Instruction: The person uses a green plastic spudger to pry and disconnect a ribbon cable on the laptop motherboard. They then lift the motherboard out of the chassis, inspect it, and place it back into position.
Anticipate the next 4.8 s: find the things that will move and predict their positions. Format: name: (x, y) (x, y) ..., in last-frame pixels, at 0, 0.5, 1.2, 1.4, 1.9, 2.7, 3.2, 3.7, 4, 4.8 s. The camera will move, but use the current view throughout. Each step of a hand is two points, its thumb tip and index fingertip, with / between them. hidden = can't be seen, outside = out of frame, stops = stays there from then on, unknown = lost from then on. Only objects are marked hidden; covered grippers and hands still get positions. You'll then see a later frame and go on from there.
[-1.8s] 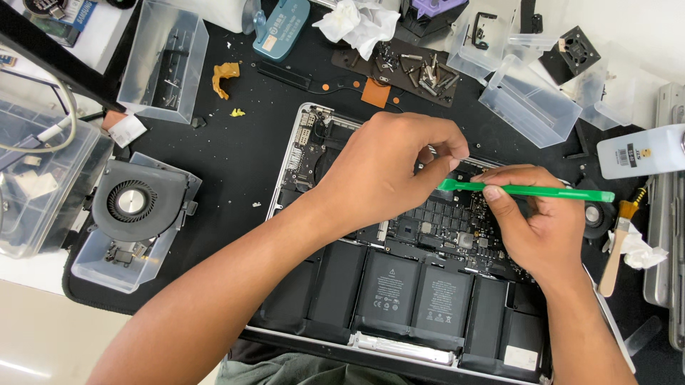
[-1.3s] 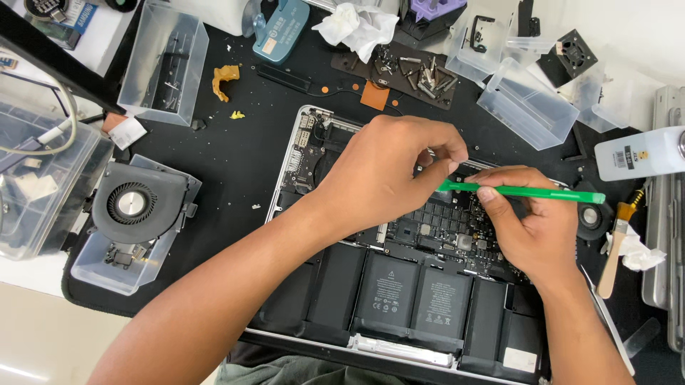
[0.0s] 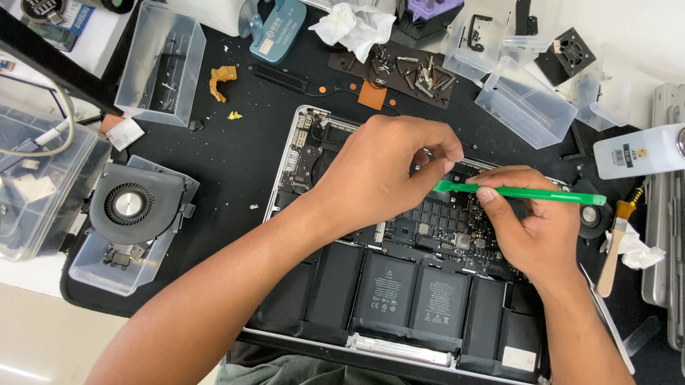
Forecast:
green plastic spudger: (520, 192) (523, 193) (523, 194) (520, 193) (522, 191) (528, 178) (528, 157) (524, 160) stops
right hand: (483, 187)/(481, 186) (487, 187)/(485, 187) (485, 190)/(482, 188) (484, 189)/(482, 187) (484, 188)/(484, 186) (491, 177)/(490, 176) (497, 162)/(501, 152) (493, 167)/(496, 163) (493, 165)/(497, 163) (490, 167)/(490, 165)

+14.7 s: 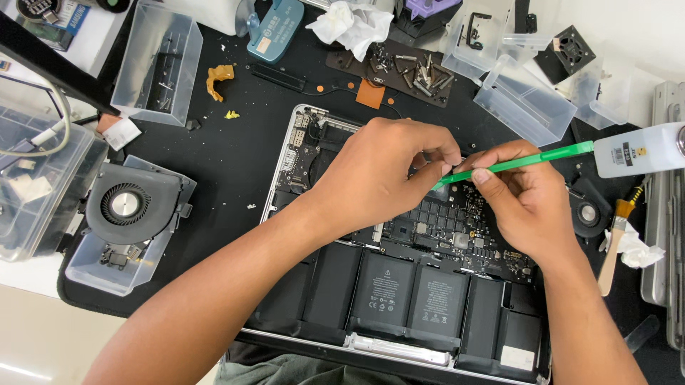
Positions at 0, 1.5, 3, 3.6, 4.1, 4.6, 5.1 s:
green plastic spudger: (514, 164) (511, 180) (516, 178) (521, 176) (518, 178) (530, 177) (520, 178)
right hand: (477, 171)/(480, 167) (468, 182)/(468, 178) (475, 179)/(474, 175) (483, 177)/(483, 173) (480, 178)/(481, 176) (491, 176)/(491, 174) (483, 179)/(484, 177)

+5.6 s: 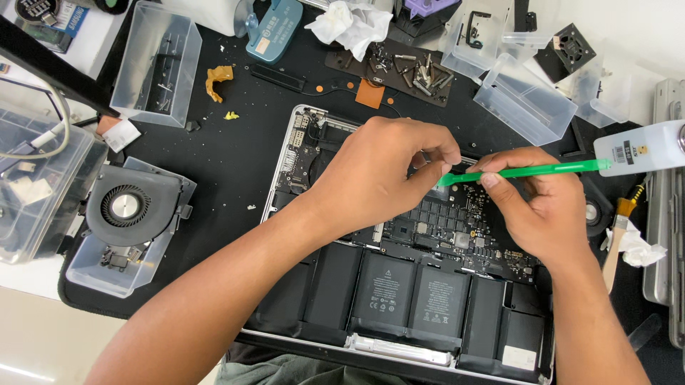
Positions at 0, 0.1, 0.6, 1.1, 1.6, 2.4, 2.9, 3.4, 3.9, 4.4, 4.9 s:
green plastic spudger: (524, 172) (523, 171) (523, 171) (521, 170) (519, 169) (518, 169) (517, 169) (518, 170) (517, 175) (530, 178) (556, 169)
right hand: (486, 172)/(486, 170) (485, 172)/(484, 170) (485, 172)/(486, 170) (482, 171)/(482, 169) (479, 171)/(478, 167) (474, 171)/(474, 167) (473, 172)/(473, 168) (480, 172)/(478, 169) (478, 176)/(476, 173) (491, 176)/(491, 173) (516, 166)/(519, 164)

